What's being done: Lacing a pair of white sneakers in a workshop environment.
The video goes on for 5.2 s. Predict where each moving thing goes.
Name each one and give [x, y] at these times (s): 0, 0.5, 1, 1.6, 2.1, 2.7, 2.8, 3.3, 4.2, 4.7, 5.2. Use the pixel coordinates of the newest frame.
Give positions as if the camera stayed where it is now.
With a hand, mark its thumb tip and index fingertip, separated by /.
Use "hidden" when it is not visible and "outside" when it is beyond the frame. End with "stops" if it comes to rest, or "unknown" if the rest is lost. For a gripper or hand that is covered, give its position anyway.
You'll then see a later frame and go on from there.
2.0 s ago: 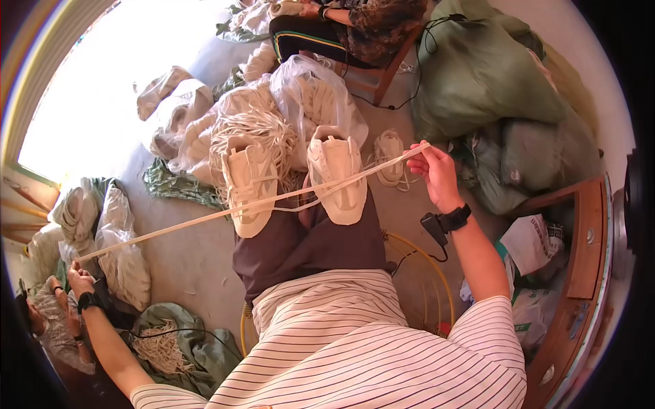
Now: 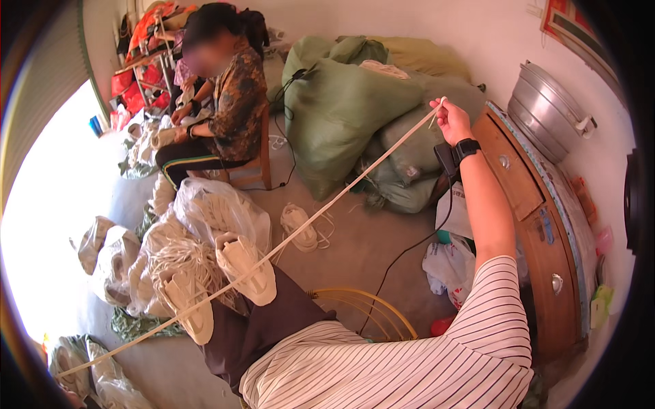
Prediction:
white shoelace: [256, 266] [273, 284] [417, 388] hidden hidden hidden hidden hidden hidden hidden hidden
right hand: [446, 96]/[441, 98] [514, 62]/[506, 60] unknown

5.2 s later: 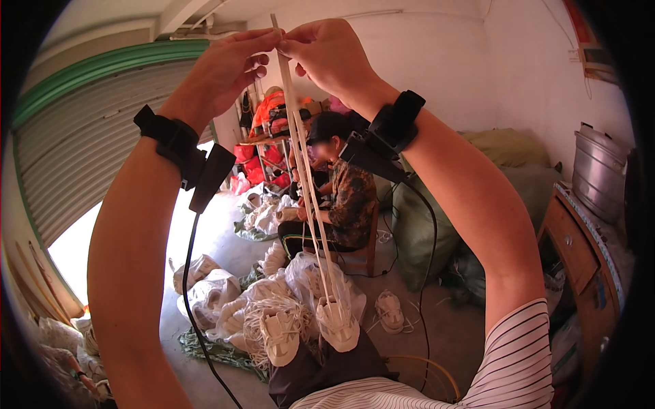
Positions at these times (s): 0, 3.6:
white sneaker: [338, 324] [335, 307]
right hand: [283, 43]/[288, 44] [338, 303]/[347, 290]

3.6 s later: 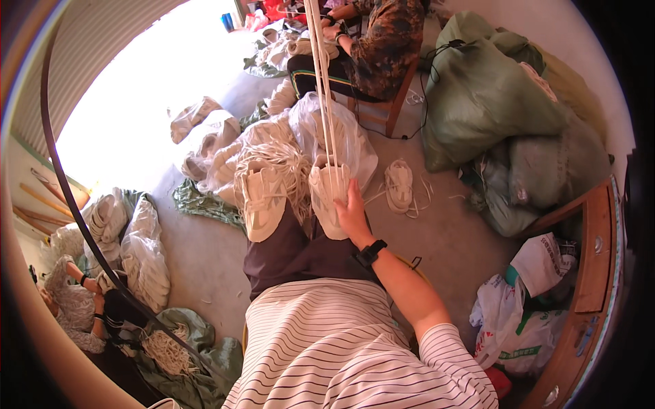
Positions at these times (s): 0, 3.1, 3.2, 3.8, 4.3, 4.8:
white sneaker: [331, 200] [328, 200] [329, 202] [333, 235] stops
right hand: [338, 196]/[356, 176] [337, 200]/[356, 177] [339, 205]/[359, 181] [346, 234]/[366, 206] stops

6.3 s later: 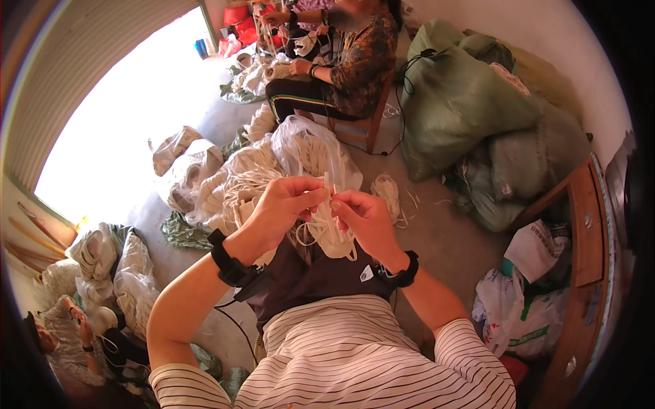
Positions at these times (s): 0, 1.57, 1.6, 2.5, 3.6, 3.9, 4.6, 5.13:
white shoelace: [325, 213] [407, 207] [409, 208] [433, 197] [335, 221] [335, 221] [330, 217] [322, 201]
white sneaker: [334, 229] [334, 229] [334, 229] [334, 229] [334, 229] [334, 229] [334, 229] [324, 212]
left hand: [327, 188]/[333, 190] [287, 169]/[293, 170] [302, 175]/[307, 177] [352, 212]/[351, 218] [359, 251]/[360, 249] [360, 252]/[362, 248] [355, 244]/[359, 242] [324, 196]/[326, 197]
right hand: [340, 202]/[333, 202] [585, 159]/[583, 158] [586, 160]/[583, 159] [588, 158]/[586, 157] [337, 205]/[342, 208] [337, 204]/[343, 207] [334, 203]/[341, 204] [332, 203]/[337, 184]

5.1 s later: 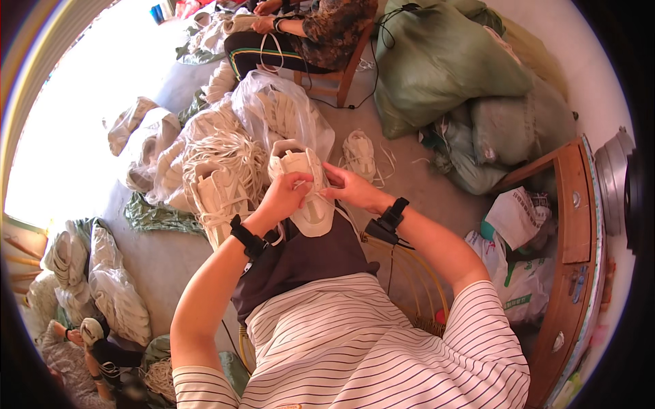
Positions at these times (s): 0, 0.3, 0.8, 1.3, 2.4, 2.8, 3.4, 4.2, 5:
white shoelace: [310, 190] [313, 193] [328, 180] [355, 194] [354, 176] [333, 179] [313, 192] [301, 195] [304, 196]
white sneaker: [304, 189] [302, 192] [294, 195] [296, 179] [302, 190] [302, 193] stops
left hand: [312, 183]/[314, 183] [317, 177]/[318, 183] [332, 168]/[331, 182] [359, 164]/[361, 176] [363, 162]/[362, 175] [335, 167]/[334, 179] [308, 181]/[315, 187] [307, 189]/[305, 193] [300, 191]/[296, 188]
right hand: [324, 192]/[326, 161] [324, 196]/[326, 163] [335, 190]/[341, 161] [370, 182]/[382, 156] [362, 183]/[370, 158] [341, 183]/[346, 156] [312, 172]/[319, 155] [305, 182]/[304, 144] [314, 189]/[322, 183]

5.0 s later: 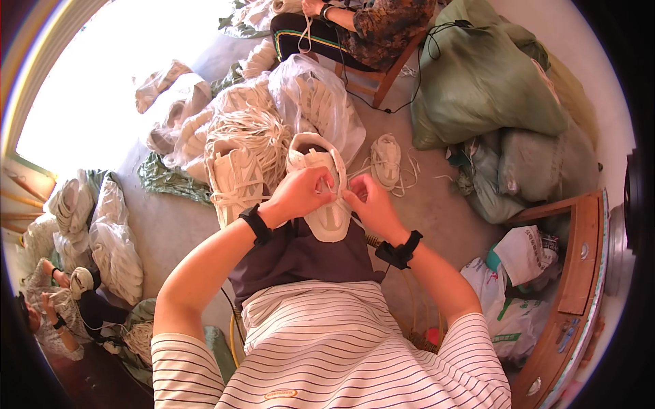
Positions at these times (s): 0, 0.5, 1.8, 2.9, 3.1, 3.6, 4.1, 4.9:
white shoelace: [336, 196] [336, 198] [337, 199] [323, 200] [316, 200] [317, 187] [335, 199] [320, 194]
white sneaker: [320, 188] [322, 186] [326, 191] [326, 190] [331, 188] [336, 186] [323, 188] [332, 185]
left hand: [334, 190]/[330, 186] [333, 189]/[326, 185] [328, 190]/[322, 185] [311, 176]/[304, 175] [259, 148]/[256, 150] [144, 141]/[138, 139] [325, 195]/[328, 186] [232, 125]/[230, 123]
right hand: [348, 192]/[355, 186] [346, 200]/[356, 204] [349, 202]/[354, 205] [350, 197]/[353, 202] [355, 197]/[357, 201] [364, 196]/[364, 198] [352, 202]/[353, 205] [360, 197]/[361, 203]

